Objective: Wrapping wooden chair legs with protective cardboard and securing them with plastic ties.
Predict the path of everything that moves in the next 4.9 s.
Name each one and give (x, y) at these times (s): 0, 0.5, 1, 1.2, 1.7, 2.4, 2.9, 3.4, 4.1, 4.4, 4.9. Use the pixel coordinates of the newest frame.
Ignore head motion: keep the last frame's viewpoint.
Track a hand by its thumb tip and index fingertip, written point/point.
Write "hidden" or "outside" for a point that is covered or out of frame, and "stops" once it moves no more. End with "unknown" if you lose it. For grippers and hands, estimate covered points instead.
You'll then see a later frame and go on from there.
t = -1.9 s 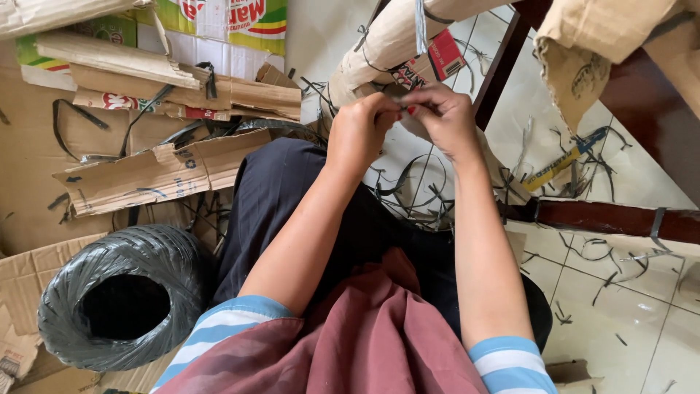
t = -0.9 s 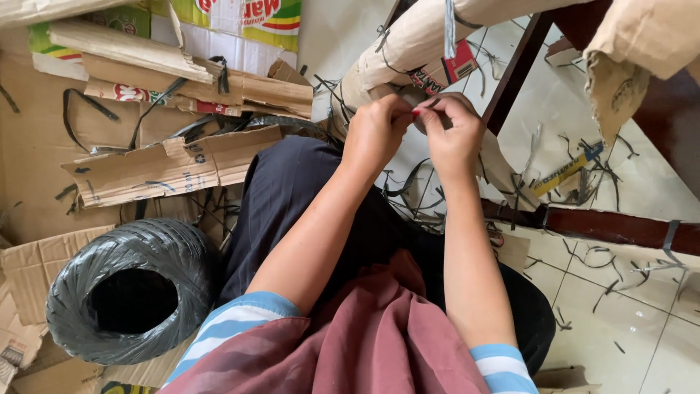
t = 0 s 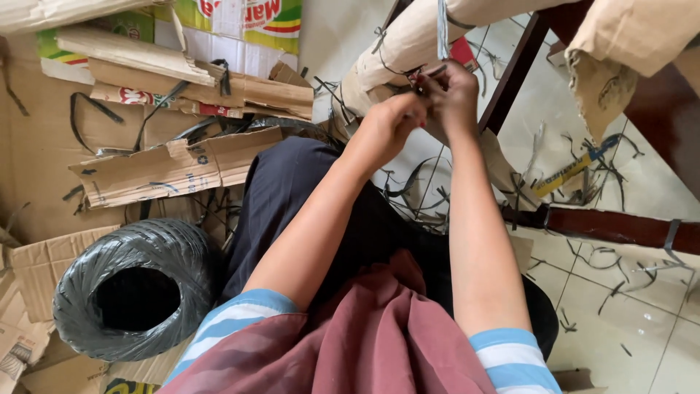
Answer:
short black plastic tie: (420, 88) (424, 90) (414, 88) (415, 90) (411, 92) (414, 95) (411, 96) (410, 129) stops
left hand: (413, 127)/(418, 121) (420, 107)/(425, 87) (416, 93)/(414, 94) (415, 89)/(413, 93) (417, 109)/(419, 81) (422, 101)/(418, 95) (409, 110)/(410, 103) (411, 125)/(410, 121) (403, 248)/(408, 242) (406, 252)/(409, 246) (419, 250)/(411, 238)
right hand: (419, 77)/(421, 77) (430, 96)/(437, 99) (418, 98)/(424, 82) (419, 94)/(427, 97) (432, 90)/(421, 95) (420, 96)/(418, 91) (438, 87)/(427, 80) (460, 118)/(475, 110) (460, 230)/(460, 226) (454, 225)/(460, 215) (455, 229)/(454, 227)

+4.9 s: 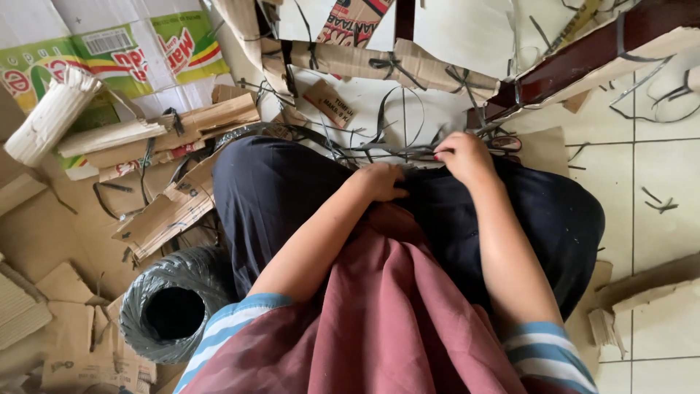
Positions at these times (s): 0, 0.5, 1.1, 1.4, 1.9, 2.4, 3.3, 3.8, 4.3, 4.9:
bunch of black plastic strips: (421, 152) (430, 160) (452, 153) (442, 164) (449, 154) (429, 139) (434, 147) (436, 153) (436, 150) (441, 151)
left hand: (406, 195)/(400, 184) (425, 150)/(428, 149) (433, 172)/(427, 158) (429, 149)/(432, 130) (429, 150)/(439, 138) (425, 147)/(428, 141) (432, 145)/(435, 146) (432, 157)/(433, 152) (435, 155)/(431, 150) (433, 151)/(434, 150)
right hand: (438, 157)/(438, 155) (453, 167)/(450, 164) (470, 157)/(470, 153) (454, 176)/(454, 173) (529, 160)/(530, 152) (539, 146)/(552, 139) (432, 152)/(434, 158) (429, 166)/(428, 175) (438, 151)/(439, 145) (450, 146)/(448, 144)

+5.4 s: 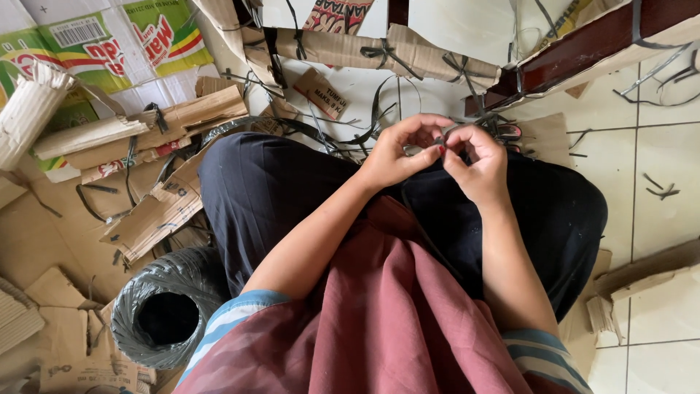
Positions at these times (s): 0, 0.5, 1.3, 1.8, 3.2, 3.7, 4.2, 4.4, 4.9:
bunch of black plastic strips: (444, 138) (446, 145) (444, 151) (444, 135) (433, 128) (429, 133) (445, 132) (455, 135) (451, 144)
left hand: (444, 151)/(448, 126) (441, 147)/(441, 143) (441, 147)/(441, 147) (400, 94)/(408, 98) (385, 83)/(397, 93) (428, 144)/(439, 118) (431, 149)/(443, 126) (439, 147)/(445, 130) (448, 154)/(448, 134)
right hand: (441, 149)/(445, 144) (442, 149)/(454, 150) (445, 150)/(453, 141) (485, 130)/(489, 134) (472, 137)/(471, 146) (414, 149)/(422, 142) (440, 137)/(452, 152) (446, 134)/(458, 147) (445, 139)/(454, 139)

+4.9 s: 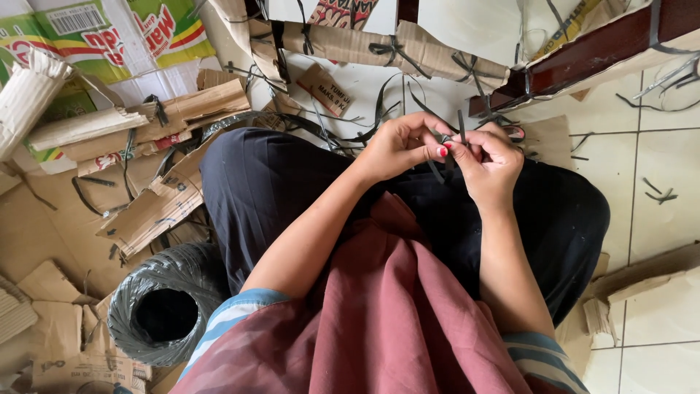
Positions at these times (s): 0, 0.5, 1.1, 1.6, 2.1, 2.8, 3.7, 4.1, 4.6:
bunch of black plastic strips: (451, 142) (454, 143) (453, 140) (498, 139) (514, 136) (511, 137) (432, 152) (424, 147) (447, 130)
small black cutter: hidden hidden hidden hidden (395, 150) hidden (402, 123) (398, 117) (417, 135)
left hand: (447, 152)/(448, 132) (446, 146)/(442, 142) (431, 115)/(435, 116) (419, 113)/(423, 107) (414, 165)/(408, 156) (421, 158)/(412, 159) (436, 120)/(433, 117) (428, 106)/(432, 111) (442, 131)/(452, 138)
right hand: (445, 137)/(454, 137) (446, 142)/(452, 141) (460, 136)/(463, 138) (491, 126)/(493, 126) (517, 115)/(519, 119) (524, 117)/(511, 126) (425, 173)/(433, 191) (431, 194)/(432, 168) (456, 121)/(451, 112)

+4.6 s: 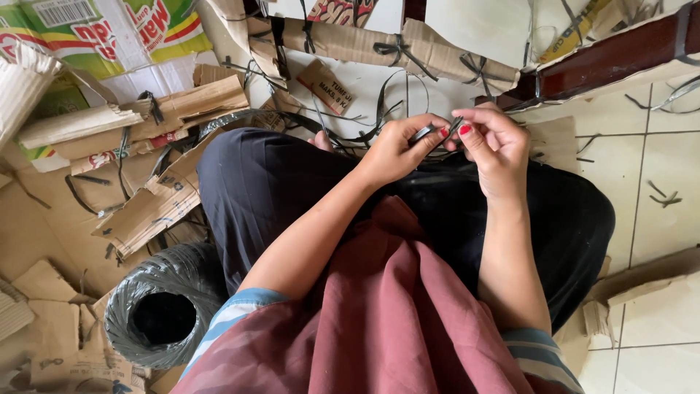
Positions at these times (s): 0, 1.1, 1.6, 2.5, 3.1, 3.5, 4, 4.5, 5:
bunch of black plastic strips: (452, 129) (455, 130) (450, 128) (464, 139) (437, 124) (461, 127) (443, 126) (451, 121) (468, 141)
small black cutter: (421, 135) (423, 137) (418, 132) (404, 127) (382, 111) (395, 112) stops
left hand: (447, 131)/(457, 137) (449, 139)/(454, 126) (438, 128)/(443, 121) (430, 129)/(429, 124) (386, 84)/(402, 93) (444, 132)/(424, 94) (422, 108)/(427, 120) (409, 91)/(418, 118) (413, 98)/(420, 121)
right hand: (460, 121)/(455, 111) (458, 128)/(460, 127) (452, 129)/(454, 128) (516, 114)/(512, 118) (461, 142)/(455, 151) (527, 113)/(512, 135) (451, 140)/(464, 129) (477, 119)/(468, 139) (508, 129)/(501, 143)

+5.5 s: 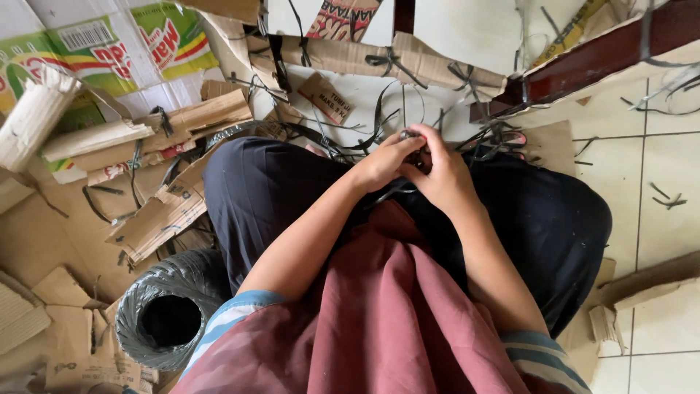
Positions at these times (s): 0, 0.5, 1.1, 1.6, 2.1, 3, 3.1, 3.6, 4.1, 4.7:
cardboard-wrapped wooden chair: (457, 48) (457, 48) (457, 48) (457, 48) (457, 48) outside outside outside outside outside
bunch of black plastic strips: (416, 153) (433, 145) (539, 157) (534, 166) (572, 141) (594, 147) (597, 154) (538, 152) (407, 193) (233, 143)
small black cutter: (407, 138) hidden hidden hidden hidden (267, 100) (264, 96) (252, 64) hidden hidden
left hand: (426, 137)/(430, 143) (418, 136)/(428, 142) (430, 157)/(435, 138) (492, 210)/(514, 219) (448, 192)/(466, 171) (285, 98)/(242, 64) (287, 97)/(240, 57) (273, 67)/(224, 20) (362, 195)/(337, 136) (223, 147)/(210, 125)
right hand: (398, 172)/(411, 125) (439, 157)/(436, 150) (546, 125)/(540, 138) (526, 165)/(517, 138) (560, 130)/(566, 98) (538, 155)/(558, 111) (535, 160)/(558, 118) (485, 157)/(508, 126) (376, 197)/(394, 160) (237, 141)/(234, 124)

